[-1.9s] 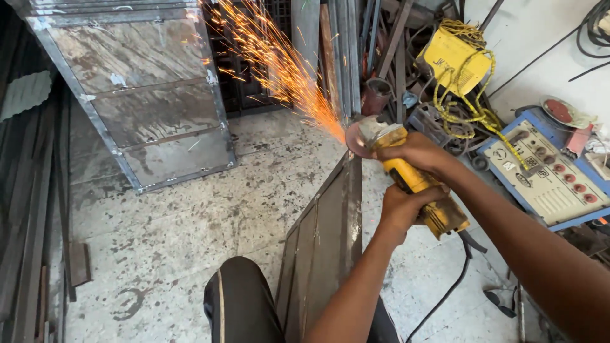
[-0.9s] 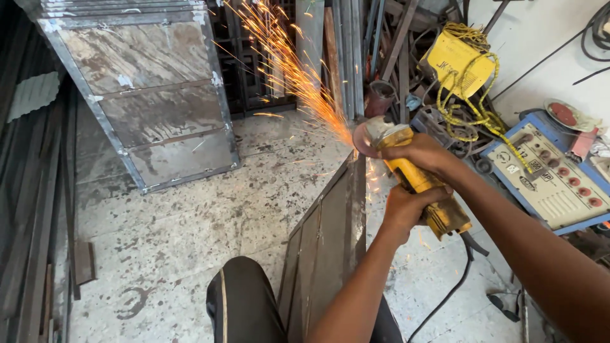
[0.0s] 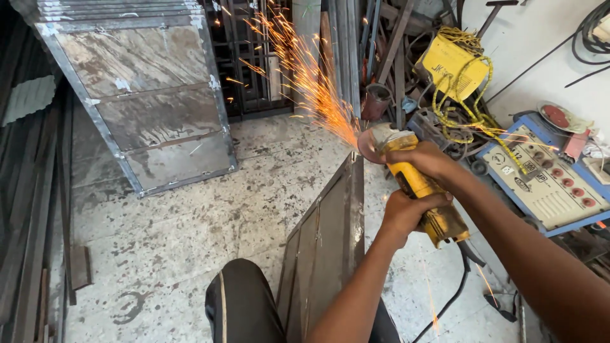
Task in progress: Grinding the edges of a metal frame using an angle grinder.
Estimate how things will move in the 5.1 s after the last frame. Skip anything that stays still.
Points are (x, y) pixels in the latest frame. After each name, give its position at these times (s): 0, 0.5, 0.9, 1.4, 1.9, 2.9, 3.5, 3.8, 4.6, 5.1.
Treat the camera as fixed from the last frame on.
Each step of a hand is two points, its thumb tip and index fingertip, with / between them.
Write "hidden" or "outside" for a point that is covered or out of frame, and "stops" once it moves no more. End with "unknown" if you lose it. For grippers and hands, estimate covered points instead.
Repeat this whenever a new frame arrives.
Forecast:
yellow angle grinder: (414, 178) (409, 175) (406, 174) (404, 172) (406, 173) (413, 178) (385, 201) (382, 200) (384, 191) (388, 188)
left hand: (448, 200)/(438, 193) (444, 197)/(435, 191) (441, 194)/(431, 189) (439, 191)/(430, 183) (443, 192)/(431, 184) (444, 195)/(435, 194) (412, 241)/(380, 223) (407, 242)/(373, 219) (407, 235)/(374, 211) (411, 226)/(383, 208)
right hand: (388, 160)/(395, 164) (388, 155)/(393, 159) (383, 156)/(390, 160) (375, 159)/(381, 156) (377, 162)/(385, 161) (389, 157)/(393, 163) (389, 177)/(374, 188) (386, 174)/(368, 185) (385, 168)/(367, 179) (383, 161)/(373, 172)

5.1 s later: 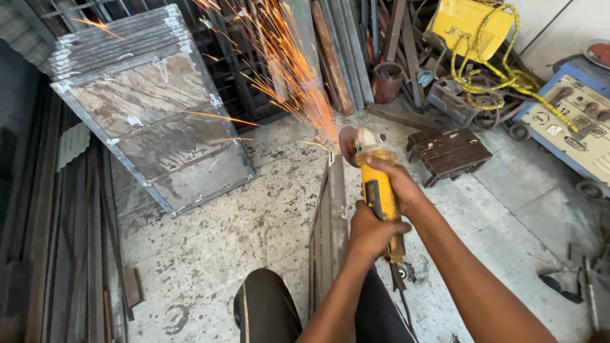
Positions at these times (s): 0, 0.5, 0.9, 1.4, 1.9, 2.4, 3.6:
yellow angle grinder: (378, 188) (422, 208) (457, 253) (417, 303) (371, 315) (369, 320) (380, 294)
left hand: (405, 227)/(376, 209) (423, 264)/(409, 249) (238, 267)/(261, 258) outside outside/(412, 310) outside/(424, 332) (452, 340)/(449, 309)
right hand: (370, 160)/(363, 171) (414, 184)/(406, 182) (451, 236)/(432, 223) (402, 311)/(392, 279) outside/(365, 297) outside/(372, 318) outside/(381, 299)

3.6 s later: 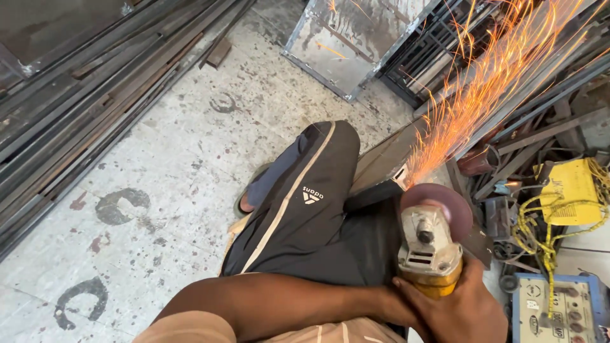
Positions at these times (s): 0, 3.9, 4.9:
yellow angle grinder: (432, 262) (514, 293) outside
left hand: (433, 340)/(448, 325) outside (435, 154)/(426, 104)
right hand: (400, 284)/(462, 258) (499, 312)/(512, 283) outside/(545, 318)

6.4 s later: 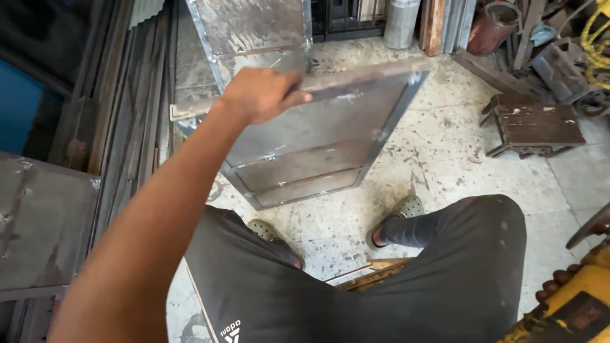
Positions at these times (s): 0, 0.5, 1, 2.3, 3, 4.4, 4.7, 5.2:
yellow angle grinder: (581, 305) (549, 282) (510, 241) (506, 225) (359, 166) (317, 173) (316, 171) (315, 167)
metal frame with sheet panel: (305, 138) (321, 138) (319, 158) (388, 115) (288, 153) (305, 155) (302, 154) (296, 155)
left hand: (316, 102)/(298, 91) (323, 87)/(298, 88) (287, 106)/(261, 113) (441, 232)/(453, 188) (256, 183)/(248, 173) (272, 94)/(277, 85) (274, 92)/(276, 83) (273, 89)/(276, 82)
right hand: (593, 277)/(574, 271) (562, 263)/(536, 256) (548, 222)/(497, 211) (545, 217)/(477, 208) (376, 137)/(351, 148) (315, 143)/(306, 149) (316, 139)/(305, 147) (316, 130)/(304, 144)

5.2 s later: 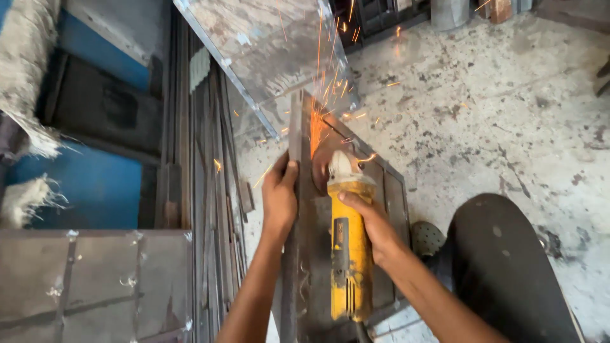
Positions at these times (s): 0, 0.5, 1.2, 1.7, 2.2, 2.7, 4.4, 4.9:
yellow angle grinder: (350, 231) (378, 322) (363, 337) (367, 333) (456, 310) outside (579, 280) (556, 297)
metal frame with sheet panel: (329, 219) (335, 204) (342, 202) (345, 205) (341, 217) (341, 217) hidden hidden
left hand: (293, 160)/(297, 146) (301, 139)/(300, 132) (302, 134)/(298, 130) (304, 137)/(298, 131) (403, 295)/(391, 251) outside unknown
right hand: (343, 194)/(336, 204) (366, 294)/(364, 290) (351, 295)/(347, 285) (353, 293)/(346, 291) (450, 250)/(420, 251) outside/(550, 249) (558, 290)/(570, 300) (537, 306)/(563, 325)

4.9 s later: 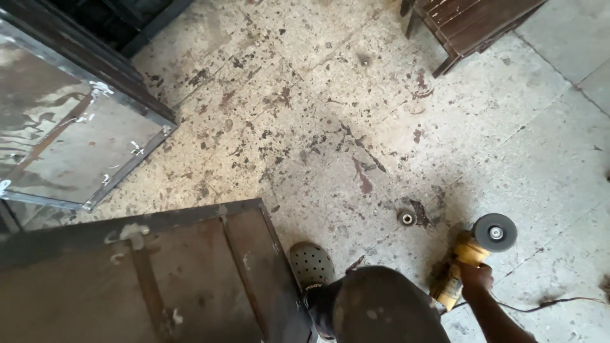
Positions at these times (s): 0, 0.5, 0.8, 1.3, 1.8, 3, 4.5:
yellow angle grinder: (469, 259) outside outside outside outside hidden hidden
metal frame with sheet panel: hidden hidden outside outside outside (213, 239) outside
right hand: (453, 260)/(477, 266) (437, 206)/(430, 195) (326, 114)/(314, 121) (257, 188)/(273, 205) (221, 207)/(244, 218) outside/(45, 330) unknown

